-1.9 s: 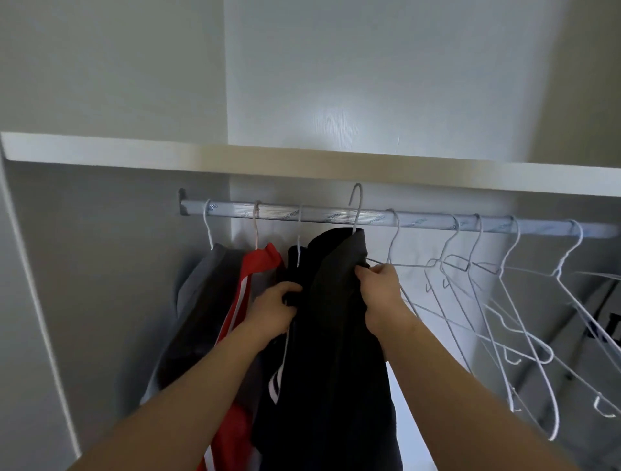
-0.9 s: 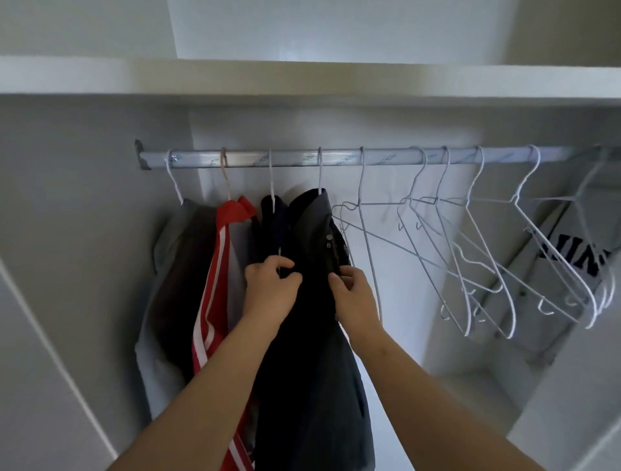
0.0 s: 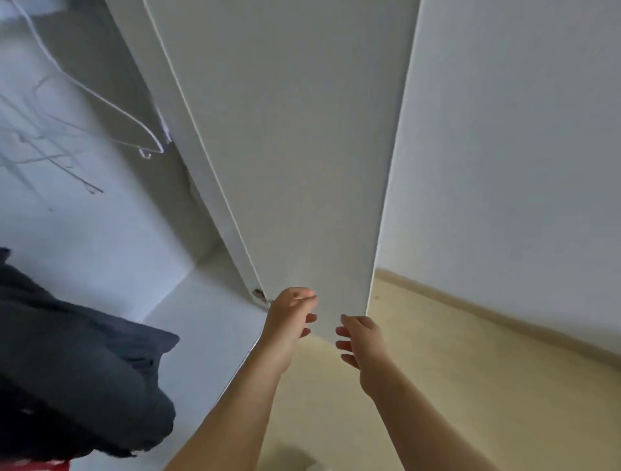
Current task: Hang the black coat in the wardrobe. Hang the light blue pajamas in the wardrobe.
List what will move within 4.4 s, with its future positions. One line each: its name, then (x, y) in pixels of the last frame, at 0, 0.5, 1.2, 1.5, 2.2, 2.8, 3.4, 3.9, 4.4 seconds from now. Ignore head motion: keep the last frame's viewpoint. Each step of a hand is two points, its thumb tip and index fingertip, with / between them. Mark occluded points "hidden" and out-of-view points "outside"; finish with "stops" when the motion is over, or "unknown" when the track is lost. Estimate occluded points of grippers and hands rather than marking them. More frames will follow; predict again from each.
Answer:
left hand: (313, 295)/(315, 291) (496, 396)/(503, 400) outside outside unknown
right hand: (341, 318)/(340, 324) (545, 468)/(539, 470) outside unknown

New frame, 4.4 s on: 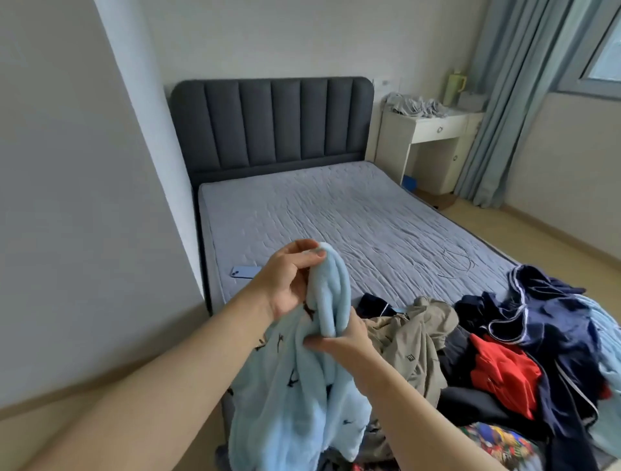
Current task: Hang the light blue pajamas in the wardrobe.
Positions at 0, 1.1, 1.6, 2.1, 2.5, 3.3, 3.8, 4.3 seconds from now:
light blue fleece pajama top: (301, 369) (263, 313) (291, 325) (276, 333) (133, 350) outside hidden hidden
right hand: (302, 338)/(320, 300) (280, 268)/(301, 237) (312, 214)/(318, 200) (293, 260)/(304, 254) (77, 315)/(65, 271) unknown

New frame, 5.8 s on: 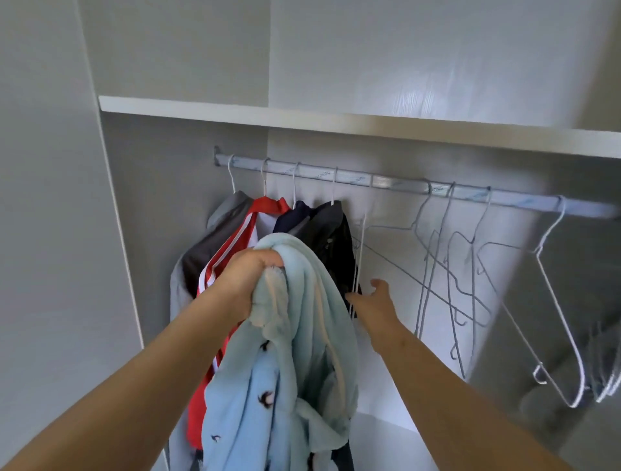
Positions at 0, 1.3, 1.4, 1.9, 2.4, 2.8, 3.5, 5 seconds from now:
light blue fleece pajama top: (286, 359) (327, 352) (321, 351) (305, 340) (278, 397) outside outside outside
white wire hanger: (360, 262) (370, 246) (361, 244) (367, 237) (343, 266) (326, 360) outside outside
left hand: (285, 260)/(287, 257) (315, 261)/(317, 259) (310, 259)/(307, 255) (307, 253)/(306, 251) (288, 283)/(279, 264) (302, 316)/(329, 263) (349, 369)/(353, 319) outside/(345, 452)
right hand: (343, 294)/(362, 279) (378, 281)/(363, 272) (367, 274)/(353, 265) (370, 267)/(358, 260) (345, 332)/(366, 355) outside outside outside

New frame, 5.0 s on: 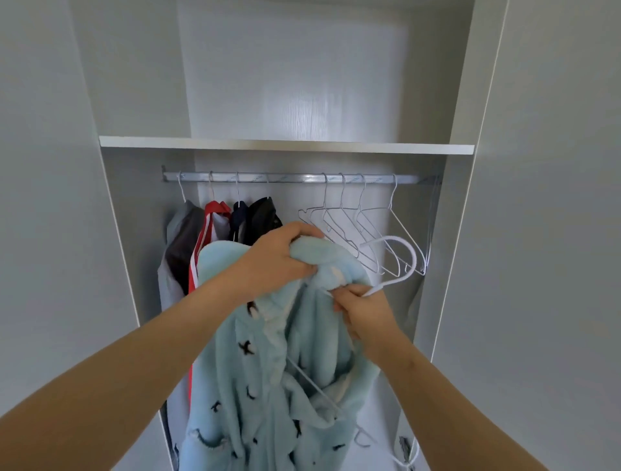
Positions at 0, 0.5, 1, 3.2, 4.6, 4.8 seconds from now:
light blue fleece pajama top: (277, 364) (283, 367) (262, 332) (271, 373) (344, 366) (357, 372)
white wire hanger: (344, 335) (365, 317) (341, 217) (285, 288) (337, 276) (354, 275)
left hand: (315, 265)/(325, 235) (335, 274)/(330, 248) (297, 194)/(286, 178) (277, 262)/(258, 269) (292, 257)/(296, 236) (323, 272)/(317, 267)
right hand: (329, 287)/(339, 310) (362, 253)/(359, 259) (324, 334)/(346, 330) (369, 284)/(366, 284) (390, 295)/(392, 286) (407, 293)/(406, 283)

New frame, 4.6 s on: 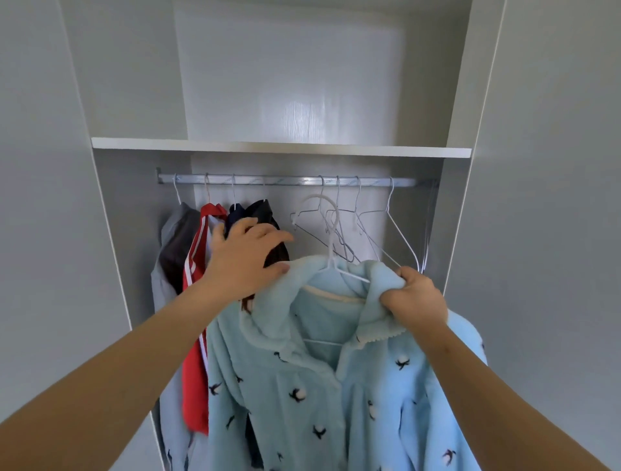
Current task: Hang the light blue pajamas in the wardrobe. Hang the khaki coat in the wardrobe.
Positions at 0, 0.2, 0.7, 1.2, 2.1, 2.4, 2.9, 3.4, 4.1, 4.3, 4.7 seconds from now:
light blue fleece pajama top: (340, 374) (354, 379) (367, 386) (395, 396) (307, 262) (295, 254) (290, 259) (294, 282) (294, 282) hidden hidden
white wire hanger: (333, 282) (351, 281) (390, 286) (396, 308) (295, 199) (287, 191) (283, 204) (286, 205) hidden hidden hidden
left hand: (287, 261)/(292, 240) (319, 277)/(313, 271) (346, 253)/(340, 264) (312, 277)/(317, 279) (286, 239)/(285, 217) (269, 237)/(273, 225) (269, 236)/(275, 225) (296, 241)/(302, 234) outside outside unknown
right hand: (388, 300)/(389, 292) (405, 298)/(404, 288) (422, 271)/(428, 305) (417, 304)/(426, 326) (313, 211)/(308, 222) (303, 201)/(301, 210) (292, 218)/(300, 222) (307, 250)/(309, 250) outside unknown

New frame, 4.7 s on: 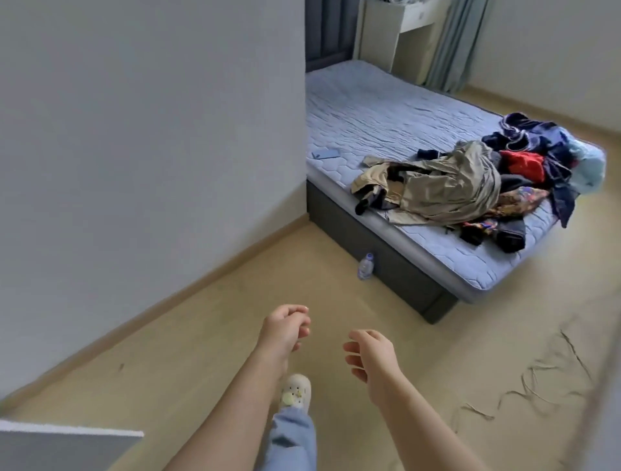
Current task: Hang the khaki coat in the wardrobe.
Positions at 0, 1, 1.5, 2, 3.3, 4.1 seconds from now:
khaki coat: (451, 186) (451, 186) (451, 186) (451, 186) (471, 175) (482, 152)
left hand: (303, 319)/(309, 312) (463, 190)/(472, 187) (478, 181)/(485, 180) (483, 171)/(491, 169) (486, 180)/(481, 184) (498, 146)/(501, 151)
right hand: (350, 336)/(347, 338) (496, 217)/(496, 214) (518, 200)/(518, 198) (517, 188)/(517, 185) (519, 196)/(520, 193) (499, 153)/(493, 149)

